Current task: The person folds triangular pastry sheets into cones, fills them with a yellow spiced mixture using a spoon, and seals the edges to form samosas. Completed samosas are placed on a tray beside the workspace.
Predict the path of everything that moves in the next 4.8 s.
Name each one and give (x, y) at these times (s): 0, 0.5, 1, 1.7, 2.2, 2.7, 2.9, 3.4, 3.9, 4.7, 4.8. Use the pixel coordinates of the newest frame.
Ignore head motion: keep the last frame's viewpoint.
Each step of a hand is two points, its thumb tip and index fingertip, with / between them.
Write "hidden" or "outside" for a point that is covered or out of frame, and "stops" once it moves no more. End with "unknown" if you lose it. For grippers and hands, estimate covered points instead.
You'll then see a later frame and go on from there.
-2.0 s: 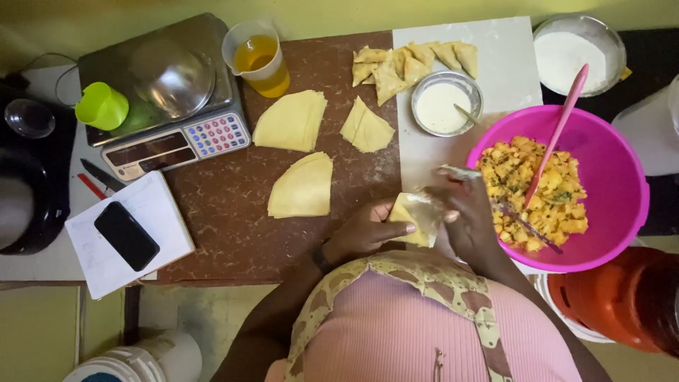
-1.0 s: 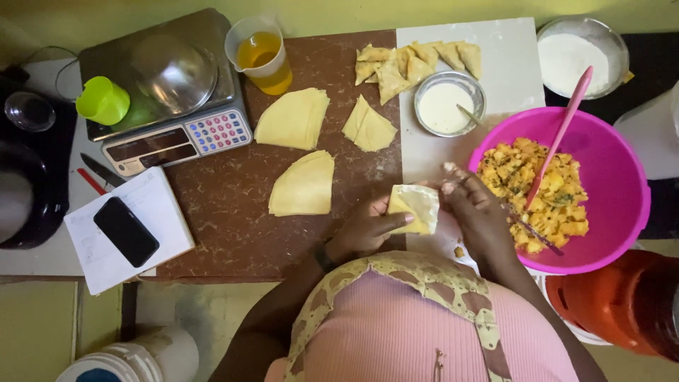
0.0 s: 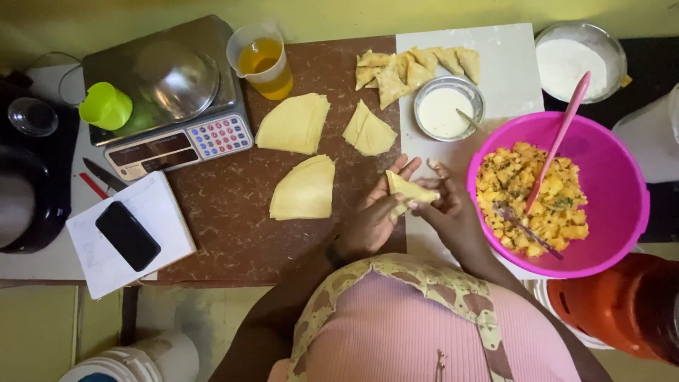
folded triangular samosa: (410, 191) (411, 191) (406, 192) (406, 198) (410, 200) (405, 208) (404, 209) (406, 210) (405, 220) stops
left hand: (405, 196)/(404, 155) (403, 190)/(400, 176) (389, 179)/(400, 170) (406, 205)/(402, 182) (400, 197)/(402, 183) (401, 197)/(404, 186) (392, 200)/(396, 191) (405, 199)/(407, 184) (406, 202)/(406, 192) (402, 209)/(409, 198) (397, 208)/(402, 199)
right hand: (414, 208)/(435, 163) (408, 208)/(432, 171) (411, 208)/(422, 178) (421, 208)/(434, 175) (420, 201)/(429, 166) (416, 213)/(421, 173) (416, 209)/(424, 176) (420, 200)/(426, 179) (414, 205)/(422, 179) (421, 230)/(424, 184) (425, 230)/(426, 188)

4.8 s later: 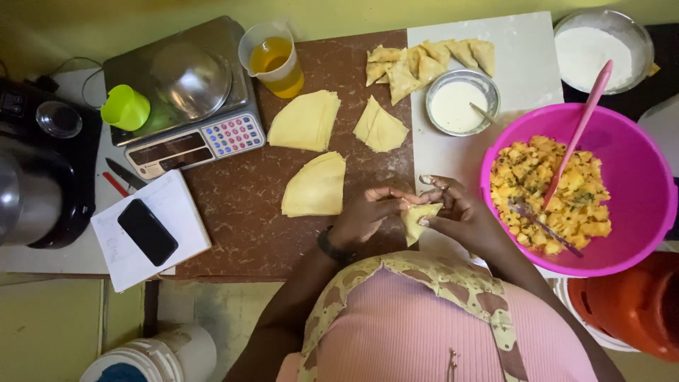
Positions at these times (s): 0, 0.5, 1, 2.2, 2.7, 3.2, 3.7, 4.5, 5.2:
folded triangular samosa: (418, 220) (420, 212) (424, 187) (410, 54) (416, 57) stops
pastry cone wrapper: (382, 127) (382, 127) (382, 127) (382, 127) (390, 123) (424, 177) (439, 198) (459, 256) (516, 272)
left hand: (407, 204)/(413, 195) (407, 188)/(414, 185) (414, 193)/(416, 178) (415, 41)/(403, 35) (382, 132)/(383, 124) (396, 159)/(406, 151) (434, 193)/(432, 178) (458, 233)/(465, 208) (512, 282)/(534, 232)
right hand: (437, 227)/(437, 183) (422, 220)/(426, 185) (433, 198)/(444, 167) (441, 189)/(441, 166) (437, 195)/(437, 172) (444, 181)/(444, 171) (441, 202)/(439, 169) (465, 223)/(445, 208) (512, 233)/(482, 209)

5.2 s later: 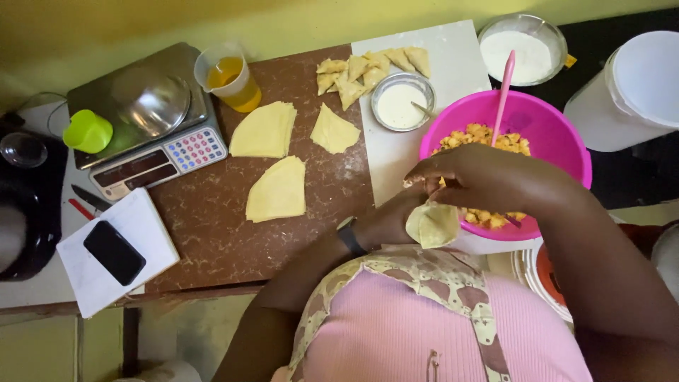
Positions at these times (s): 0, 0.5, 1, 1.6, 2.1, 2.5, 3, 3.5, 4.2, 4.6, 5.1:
pastry cone wrapper: (433, 224) (445, 195) (447, 196) (419, 181) (449, 112) (450, 114) (450, 119) stops
metal spoon: (507, 218) (507, 218) (489, 204) (469, 189) hidden hidden hidden hidden hidden hidden hidden
left hand: (448, 245)/(462, 198) (445, 236)/(452, 198) (442, 242)/(452, 195) (416, 182)/(426, 180) (457, 158)/(441, 124) (459, 159)/(447, 126) (461, 157)/(449, 122) (459, 161)/(442, 120) (462, 156)/(448, 120) stops
right hand: (437, 197)/(413, 182) (446, 165)/(430, 154) (453, 167)/(446, 155) (477, 214)/(475, 205) (473, 198)/(478, 187) (471, 205)/(471, 202) (476, 203)/(474, 205) (462, 201)/(460, 199) (463, 207)/(461, 199) (475, 196)/(471, 194) (464, 200)/(468, 201)

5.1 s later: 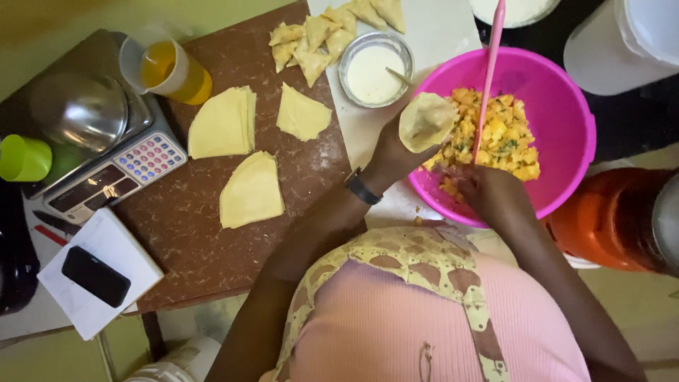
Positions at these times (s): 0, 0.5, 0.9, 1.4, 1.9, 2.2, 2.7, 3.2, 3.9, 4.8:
right hand: (455, 185)/(460, 183) (445, 170)/(450, 169) (450, 174)/(449, 172) (460, 188)/(458, 187) (452, 181)/(448, 172) (463, 202)/(460, 197) (464, 185)/(463, 185) (464, 185)/(458, 180) (452, 194)/(457, 194) (487, 160)/(480, 177)

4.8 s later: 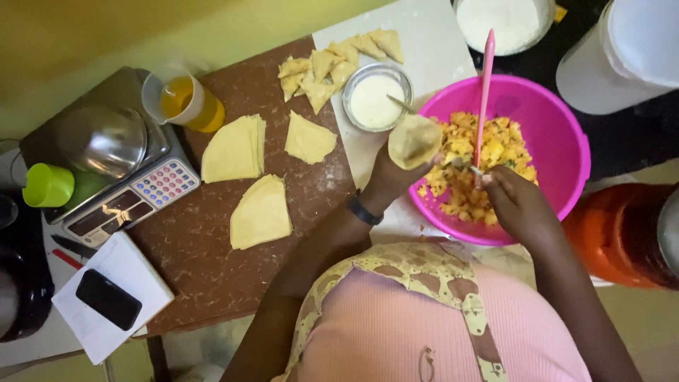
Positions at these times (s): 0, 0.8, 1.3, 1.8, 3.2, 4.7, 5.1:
pastry cone wrapper: (415, 142) (419, 143) (414, 141) (409, 172) (399, 187) (399, 194) (400, 185)
metal spoon: (473, 170) (453, 180) (442, 185) (449, 180) (428, 164) (427, 165) (430, 157)
left hand: (436, 163)/(419, 122) (451, 160)/(428, 125) (437, 159)/(425, 128) (434, 193)/(417, 154) (430, 216)/(398, 136) (417, 209)/(399, 166) (413, 208)/(404, 175)
right hand: (486, 176)/(481, 193) (466, 214)/(467, 209) (448, 194)/(441, 187) (462, 191)/(455, 183) (417, 168)/(422, 175) (416, 169)/(423, 179) (422, 160)/(431, 166)

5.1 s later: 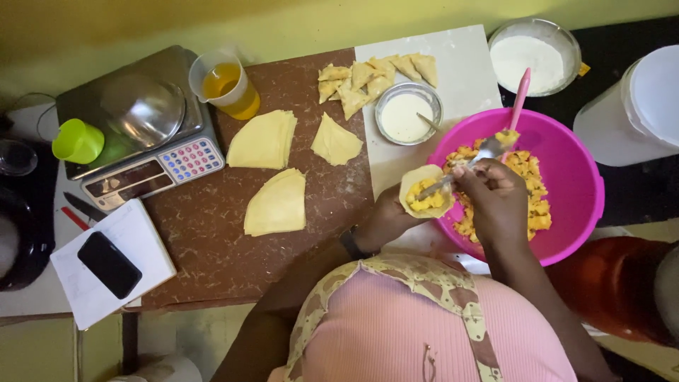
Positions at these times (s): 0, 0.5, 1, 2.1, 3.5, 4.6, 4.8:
pastry cone wrapper: (426, 192) (425, 199) (429, 189) (419, 179) (423, 196) (422, 175) (414, 172)
metal spoon: (465, 168) (467, 174) (470, 174) (462, 190) (468, 168) (420, 206) (460, 182)
left hand: (437, 216)/(432, 183) (441, 216)/(433, 186) (442, 209)/(435, 175) (437, 199)/(416, 153) (436, 209)/(429, 176) (431, 185)/(423, 155) (429, 191)/(417, 159)
right hand: (457, 169)/(465, 176) (457, 176)/(460, 183) (462, 173)/(468, 183) (451, 187)/(461, 182) (455, 170)/(464, 177) (426, 216)/(416, 204) (448, 177)/(463, 175)

